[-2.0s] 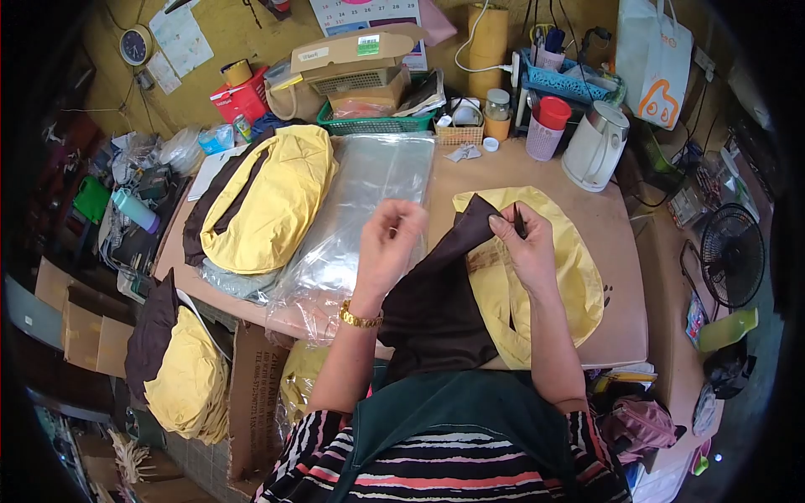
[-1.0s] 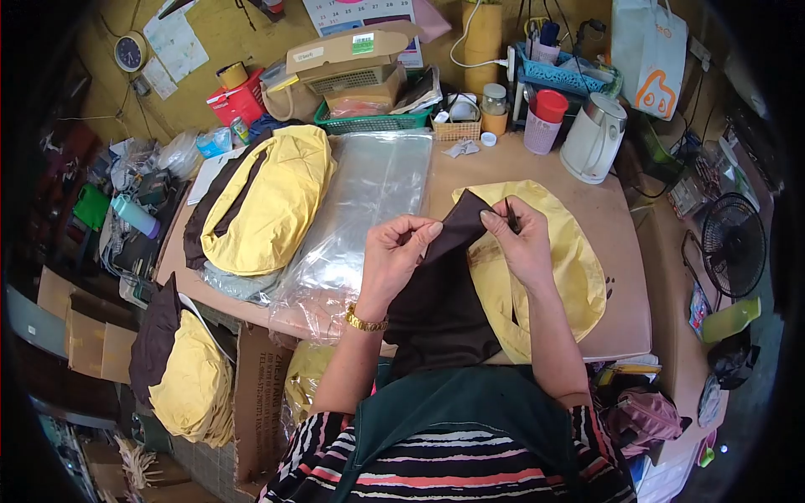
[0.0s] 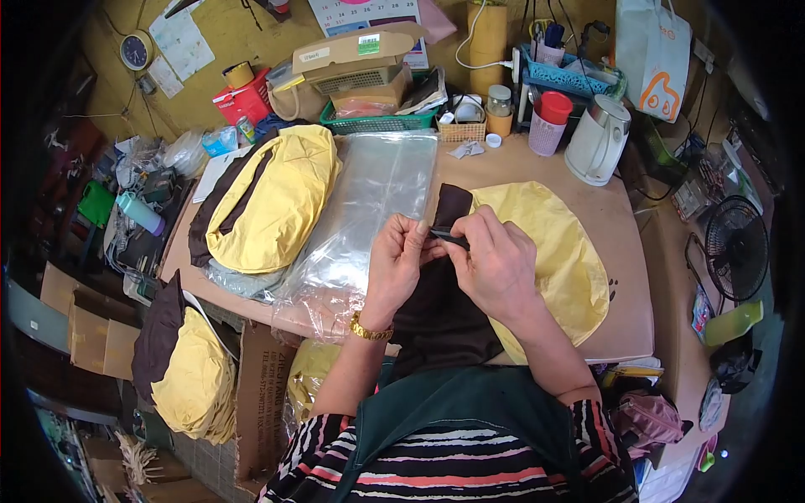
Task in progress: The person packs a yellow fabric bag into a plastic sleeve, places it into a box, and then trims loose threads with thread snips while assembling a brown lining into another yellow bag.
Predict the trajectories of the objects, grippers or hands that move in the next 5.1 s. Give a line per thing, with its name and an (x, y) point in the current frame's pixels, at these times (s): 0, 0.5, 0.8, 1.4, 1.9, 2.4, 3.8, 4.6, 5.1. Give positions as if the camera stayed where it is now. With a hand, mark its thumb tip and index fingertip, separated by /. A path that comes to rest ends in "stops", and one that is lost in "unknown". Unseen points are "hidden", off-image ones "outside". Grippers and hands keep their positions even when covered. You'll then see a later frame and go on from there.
yellow fabric bag with brown lining: (498, 282) (494, 279) (490, 281) (492, 276) (521, 259) (539, 251) (517, 247) (512, 247) (524, 243)
black thread snips: (450, 238) (489, 210) (487, 212) (513, 203) (487, 234) (511, 220) (446, 297) (440, 293) (447, 287)
left hand: (421, 222)/(422, 233) (381, 217)/(391, 231) (423, 233)/(418, 224) (309, 218)/(336, 235) (383, 223)/(383, 239) (478, 259)/(462, 239) (416, 297)/(419, 316) (411, 300)/(416, 317) (434, 310)/(431, 321)
right hand: (455, 246)/(462, 234) (457, 213)/(470, 223) (460, 208)/(476, 224) (486, 194)/(491, 205) (482, 243)/(486, 221) (512, 225)/(517, 205) (450, 303)/(451, 290) (448, 296)/(450, 282) (462, 250)/(477, 238)

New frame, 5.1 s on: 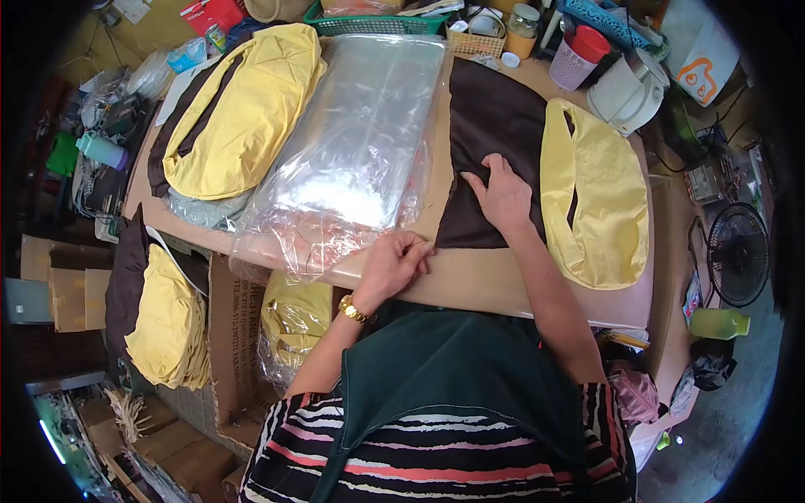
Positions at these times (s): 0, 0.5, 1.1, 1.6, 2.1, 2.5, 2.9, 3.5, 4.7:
yellow fabric bag with brown lining: (546, 182) (541, 182) (536, 182) (541, 179) (536, 175) (536, 179) (537, 179) (545, 180) (549, 209)
black thread snips: (455, 223) (463, 216) (458, 205) (492, 194) (457, 223) (448, 226) (456, 229) (512, 207) hidden
left hand: (432, 247)/(427, 258) (412, 232)/(413, 249) (413, 236)/(410, 254) (430, 224)/(438, 234) (421, 222)/(435, 227) (429, 232)/(443, 237) (429, 231)/(444, 233) (364, 214)/(366, 194) (439, 263)/(430, 240)
right hand: (469, 176)/(488, 164) (462, 220)/(468, 202) (446, 220)/(454, 195) (470, 193)/(485, 188) (468, 230)/(467, 209) (463, 230)/(459, 221) (466, 236)/(472, 233) (509, 205)/(518, 181) (510, 181)/(514, 175)

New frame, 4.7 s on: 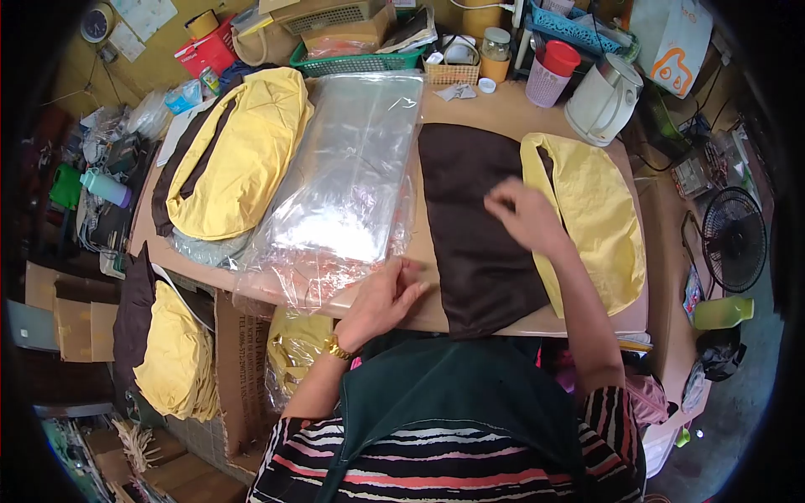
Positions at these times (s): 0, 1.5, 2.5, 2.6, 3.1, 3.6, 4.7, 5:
yellow fabric bag with brown lining: (528, 229) (444, 267) (391, 216) (391, 217) (413, 216) (414, 221) (453, 168) (462, 151)
black thread snips: hidden (579, 102) (567, 165) (565, 171) stops
left hand: (426, 290)/(417, 269) (308, 339)/(308, 310) (452, 331)/(458, 288) (444, 325)/(452, 295) (420, 272)/(431, 257) (453, 243)/(436, 225) (495, 272)/(508, 268) (483, 272)/(492, 267)
right hand: (488, 207)/(493, 200) (560, 103)/(558, 115) (519, 150)/(530, 139) (509, 158)/(518, 150) (546, 192)/(541, 182) (508, 283)/(519, 266) (458, 196)/(454, 162) (482, 146)/(480, 118)

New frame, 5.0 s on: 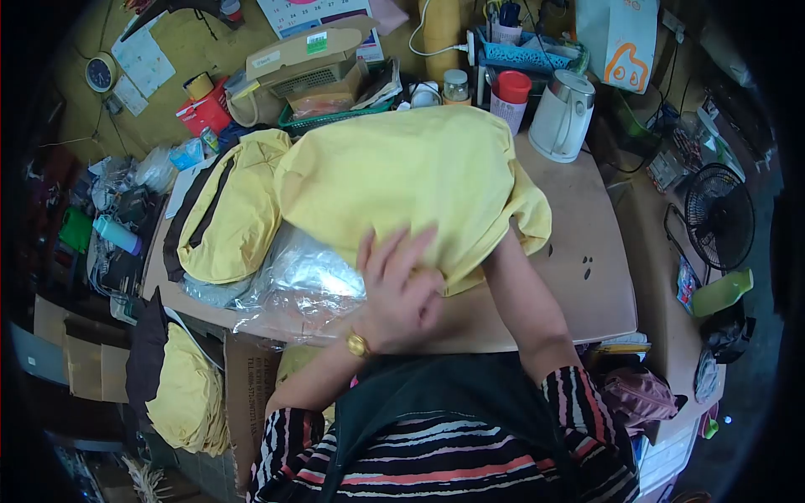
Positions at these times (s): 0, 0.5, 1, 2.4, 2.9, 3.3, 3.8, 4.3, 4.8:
yellow fabric bag with brown lining: (413, 191) (404, 220) (397, 261) (429, 246) (430, 245) (432, 247) (436, 244) (433, 245) (430, 249)
black thread snips: (508, 192) (508, 192) (508, 192) (508, 192) (508, 192) (508, 192) (543, 191) (536, 269) (535, 271)
left hand: (432, 288)/(437, 282) (384, 247)/(368, 244) (334, 296)/(327, 283) (423, 281)/(419, 261) (440, 270)/(438, 269) (446, 282)/(444, 273) (489, 295)/(488, 272) (493, 278)/(484, 259) (491, 285)/(494, 267)
right hand: (436, 184)/(432, 159) (448, 186)/(441, 173) (487, 262)/(481, 256) (434, 319)/(435, 288) (434, 322)/(432, 291) (510, 273)/(509, 265) (543, 198)/(539, 192) (516, 275)/(520, 277) (513, 275)/(513, 285)

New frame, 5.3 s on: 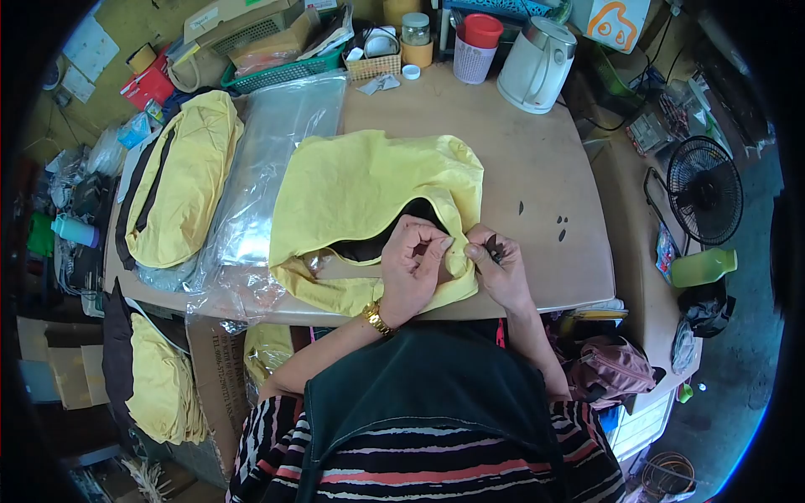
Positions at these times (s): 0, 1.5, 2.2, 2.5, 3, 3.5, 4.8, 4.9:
yellow fabric bag with brown lining: (377, 214) (372, 215) (411, 198) (408, 193) (398, 199) (409, 202) (417, 199) (417, 200)
black thread snips: (494, 249) (457, 245) (524, 230) (382, 242) (409, 215) (416, 227) (414, 264) (426, 254)
left hand: (445, 240)/(443, 242) (450, 244)/(446, 246) (371, 280)/(352, 271) (364, 274)/(337, 256) (369, 277)/(377, 246) (386, 275)/(385, 242) (394, 273)/(380, 252) (392, 274)/(383, 252)
right hand: (466, 243)/(467, 255) (477, 256)/(480, 249) (502, 228)/(505, 212) (376, 250)/(376, 238) (389, 217)/(394, 209) (399, 231)/(401, 219) (394, 274)/(400, 236) (399, 268)/(402, 240)

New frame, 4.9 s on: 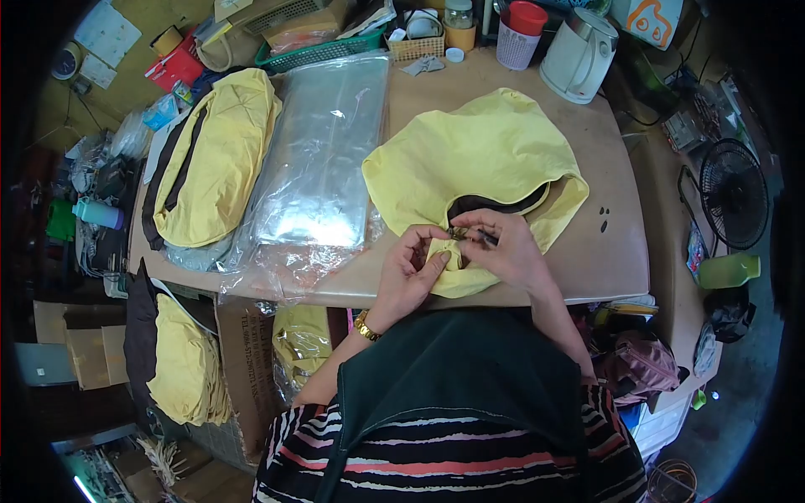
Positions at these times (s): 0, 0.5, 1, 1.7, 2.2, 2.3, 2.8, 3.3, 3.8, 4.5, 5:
black thread snips: (485, 236) (487, 234) (481, 240) (465, 245) (465, 244) (495, 220) (447, 254) (492, 235) (463, 242) (453, 246) (497, 238)
left hand: (448, 256)/(440, 234) (442, 251)/(441, 229) (445, 248)/(443, 229) (442, 253)/(442, 232) (443, 258)/(443, 228) (445, 257)/(442, 228) (448, 260)/(443, 227) (443, 253)/(443, 237) (431, 251)/(426, 252) (442, 257)/(421, 232) (439, 257)/(420, 227)
right hand: (456, 251)/(458, 222) (462, 227)/(466, 221) (456, 241)/(461, 226) (459, 250)/(460, 235) (455, 240)/(457, 233) (463, 231)/(466, 230) (456, 247)/(455, 234) (469, 243)/(478, 225) (462, 255)/(469, 235) (453, 248)/(453, 233) (467, 245)/(474, 235)

